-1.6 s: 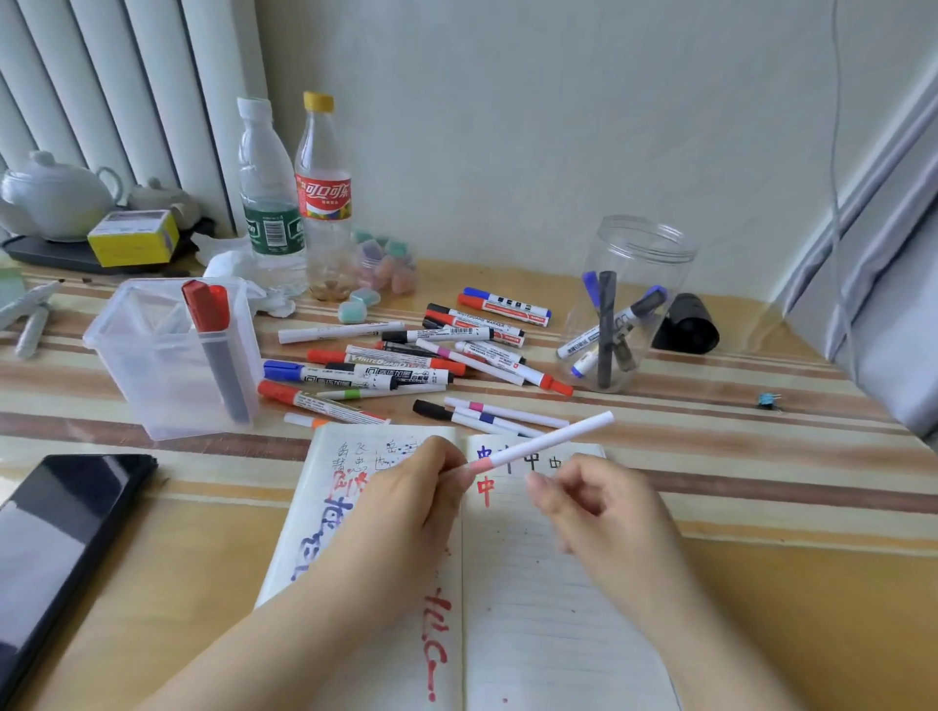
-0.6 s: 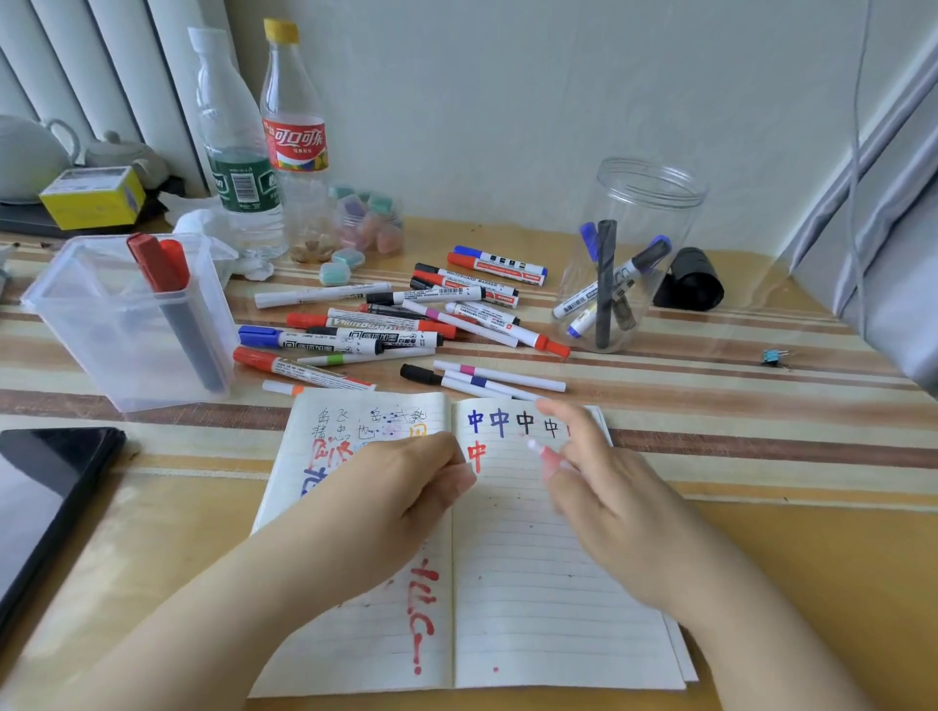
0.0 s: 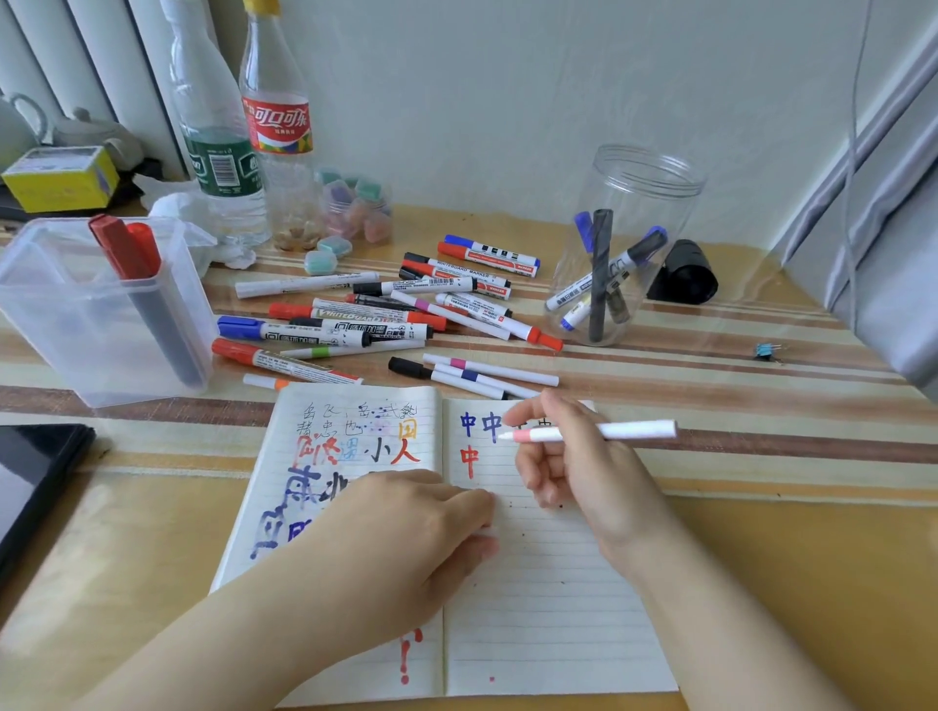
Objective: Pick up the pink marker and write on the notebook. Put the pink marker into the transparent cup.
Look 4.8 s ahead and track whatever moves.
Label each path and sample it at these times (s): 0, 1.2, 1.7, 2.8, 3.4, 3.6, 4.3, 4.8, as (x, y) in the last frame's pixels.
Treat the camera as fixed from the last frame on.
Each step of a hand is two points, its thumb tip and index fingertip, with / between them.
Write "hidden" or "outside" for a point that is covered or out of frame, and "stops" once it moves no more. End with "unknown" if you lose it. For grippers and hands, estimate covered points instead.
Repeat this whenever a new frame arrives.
white marker with light pink band: (589, 432) (579, 450) (578, 450) (612, 452) (578, 455) (574, 455) (558, 367) (688, 152)
left hand: (493, 535)/(478, 532) (492, 537)/(481, 528) (493, 536)/(480, 530) (478, 468)/(487, 477) (495, 485)/(494, 502) (494, 480)/(489, 503) (531, 425)/(508, 455) (551, 405)/(557, 425)
right hand: (534, 393)/(511, 437) (517, 436)/(547, 458) (519, 443)/(551, 464) (531, 429)/(568, 459) (507, 436)/(548, 478) (490, 440)/(533, 477) (562, 361)/(550, 356) (732, 88)/(708, 136)

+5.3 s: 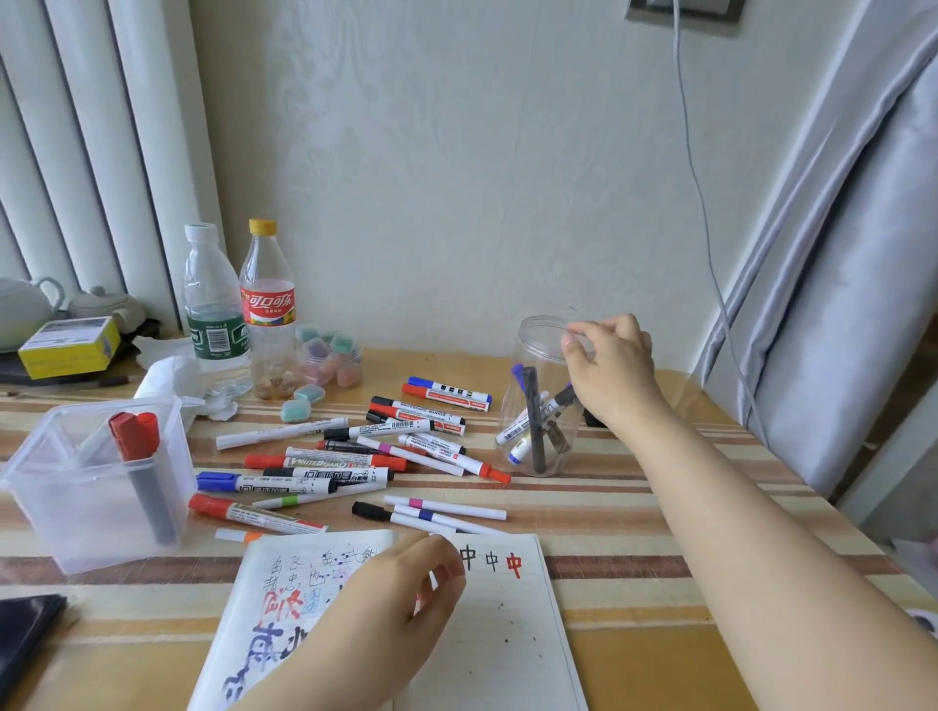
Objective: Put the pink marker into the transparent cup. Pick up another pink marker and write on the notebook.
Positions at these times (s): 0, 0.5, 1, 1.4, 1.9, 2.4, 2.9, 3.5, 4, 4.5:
white marker with bright pink band: (444, 507) (444, 507) (430, 491) (439, 550) (521, 577) (508, 555) (548, 532) (532, 578) (537, 579) (542, 581)
left hand: (462, 577)/(465, 589) (415, 589)/(417, 605) (389, 559)/(394, 544) (404, 551)/(399, 582) (458, 607)/(463, 646) (456, 569)/(456, 644) (472, 655)/(439, 686) (473, 698)/(451, 708) stops
right hand: (569, 334)/(566, 329) (453, 496)/(442, 486) (445, 478)/(444, 475) (452, 561)/(458, 557) (438, 578)/(464, 611) (483, 533)/(463, 591) (499, 530)/(495, 561) (479, 563)/(508, 593) (484, 565)/(514, 592) (495, 571)/(520, 592)

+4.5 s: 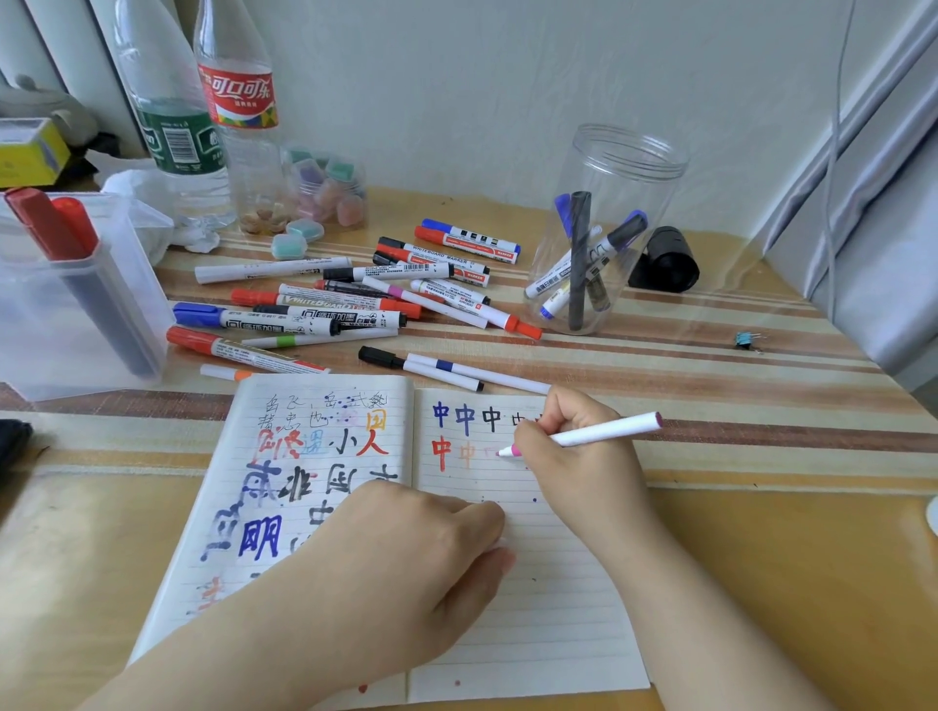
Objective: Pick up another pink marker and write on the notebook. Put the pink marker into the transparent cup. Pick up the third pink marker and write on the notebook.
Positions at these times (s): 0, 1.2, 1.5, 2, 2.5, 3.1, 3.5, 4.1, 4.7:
white marker with bright pink band: (582, 435) (631, 433) (610, 439) (572, 444) (494, 411) (715, 52) hidden hidden hidden
white marker with purplish pink band: (425, 302) (425, 302) (425, 302) (425, 302) (425, 302) (425, 302) (425, 302) (425, 302) (457, 376)
left hand: (501, 545)/(474, 557) (475, 442)/(477, 469) (491, 458)/(489, 486) (497, 473)/(480, 508) (473, 417)/(440, 466) (506, 382)/(506, 394) (491, 378)/(494, 395) (424, 383)/(427, 402) (390, 362)/(392, 331)
right hand: (525, 424)/(555, 446) (555, 403)/(589, 446) (528, 411)/(570, 457) (486, 429)/(536, 470) (473, 440)/(462, 422) (761, 11)/(731, 45) (659, 140)/(632, 164) (464, 314)/(455, 298) (480, 363)/(478, 357)

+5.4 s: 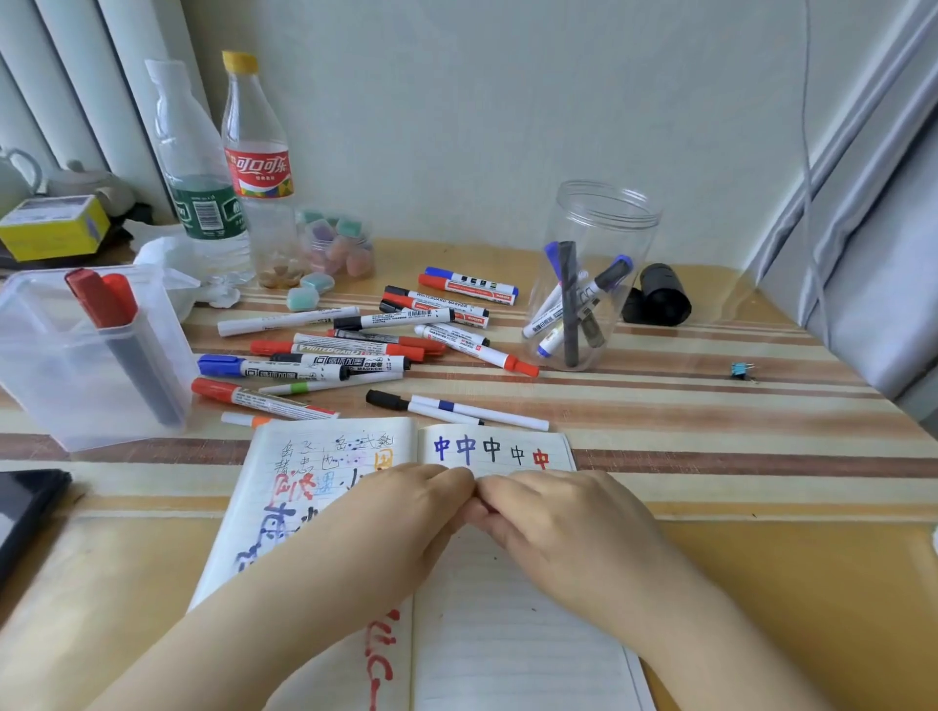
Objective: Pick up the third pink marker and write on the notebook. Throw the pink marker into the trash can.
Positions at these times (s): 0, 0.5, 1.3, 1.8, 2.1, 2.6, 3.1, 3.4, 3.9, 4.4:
white marker with purplish pink band: (524, 449) (582, 477) (591, 484) (589, 486) (589, 485) (607, 477) (620, 479) (592, 484) (585, 480) (279, 454)
left hand: (469, 501)/(443, 521) (515, 532)/(487, 545) (522, 545)/(517, 539) (521, 542)/(516, 539) (518, 543)/(516, 541) (518, 558)/(522, 539) (494, 488)/(498, 495) (505, 502)/(509, 511) (514, 494)/(513, 521) (231, 463)/(215, 468)
right hand: (470, 506)/(481, 510) (555, 435)/(538, 418) (528, 463)/(554, 477) (531, 470)/(561, 488) (530, 463)/(562, 483) (540, 450)/(568, 479) (548, 459)/(582, 491) (530, 468)/(561, 497) (517, 468)/(548, 497) (280, 494)/(261, 423)

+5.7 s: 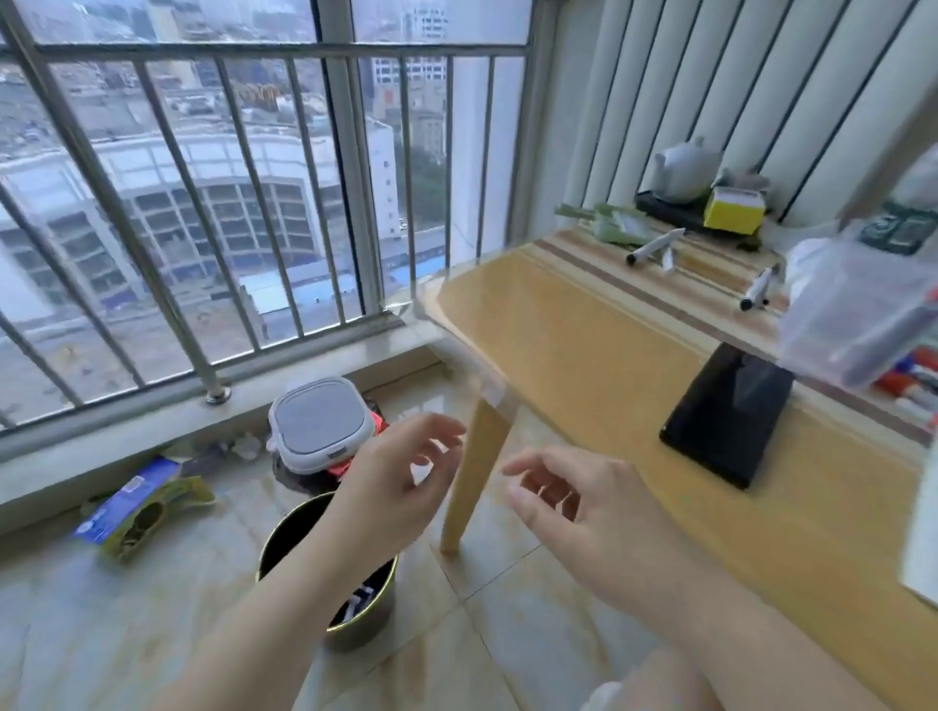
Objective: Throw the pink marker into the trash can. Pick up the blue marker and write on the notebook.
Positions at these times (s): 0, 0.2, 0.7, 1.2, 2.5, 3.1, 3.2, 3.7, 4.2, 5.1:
open lined notebook: (926, 535) (926, 535) (926, 535) outside outside outside outside outside outside outside
left hand: (458, 449)/(471, 444) (824, 427)/(831, 413) outside outside outside outside outside outside outside outside
right hand: (505, 489)/(493, 485) (856, 465)/(828, 445) outside outside outside outside outside outside outside outside

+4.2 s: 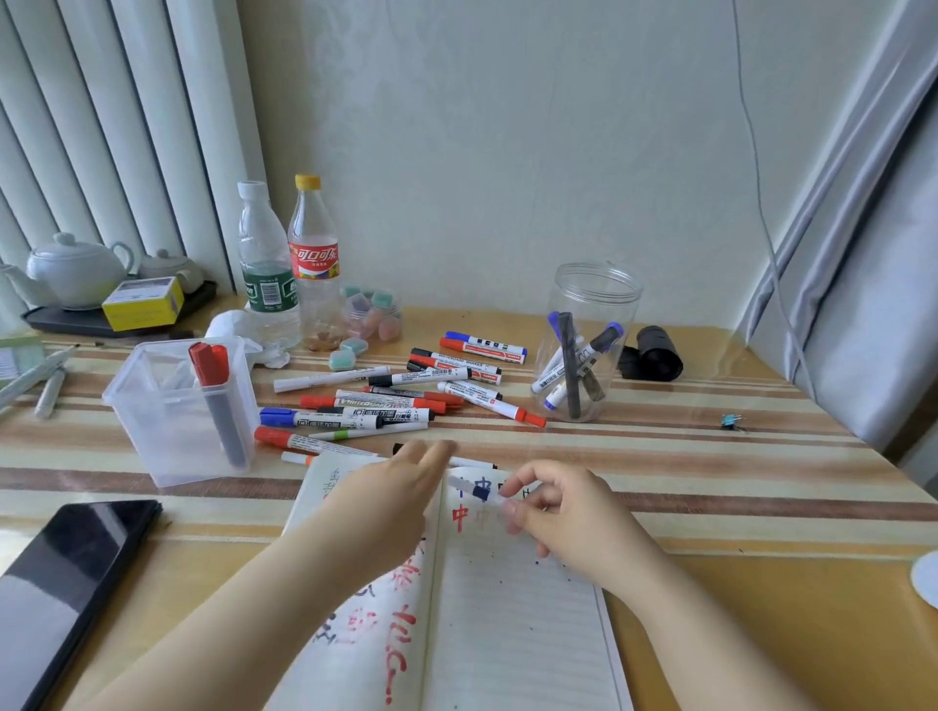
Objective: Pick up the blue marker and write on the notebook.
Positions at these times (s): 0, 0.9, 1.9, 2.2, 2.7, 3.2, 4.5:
slim white marker with blue band: (500, 500) (538, 497) (567, 517) (583, 468) (587, 505) stops
left hand: (426, 494)/(458, 436) (494, 498)/(483, 516) (508, 562)/(482, 558) (522, 590)/(520, 560) (531, 602)/(498, 611) (530, 604)/(503, 607) (535, 573)/(528, 553)
right hand: (499, 496)/(500, 497) (495, 510)/(495, 496) (550, 480)/(538, 456) (538, 478)/(534, 484) (530, 498)/(547, 508) (530, 501)/(556, 519) (532, 496)/(558, 515)

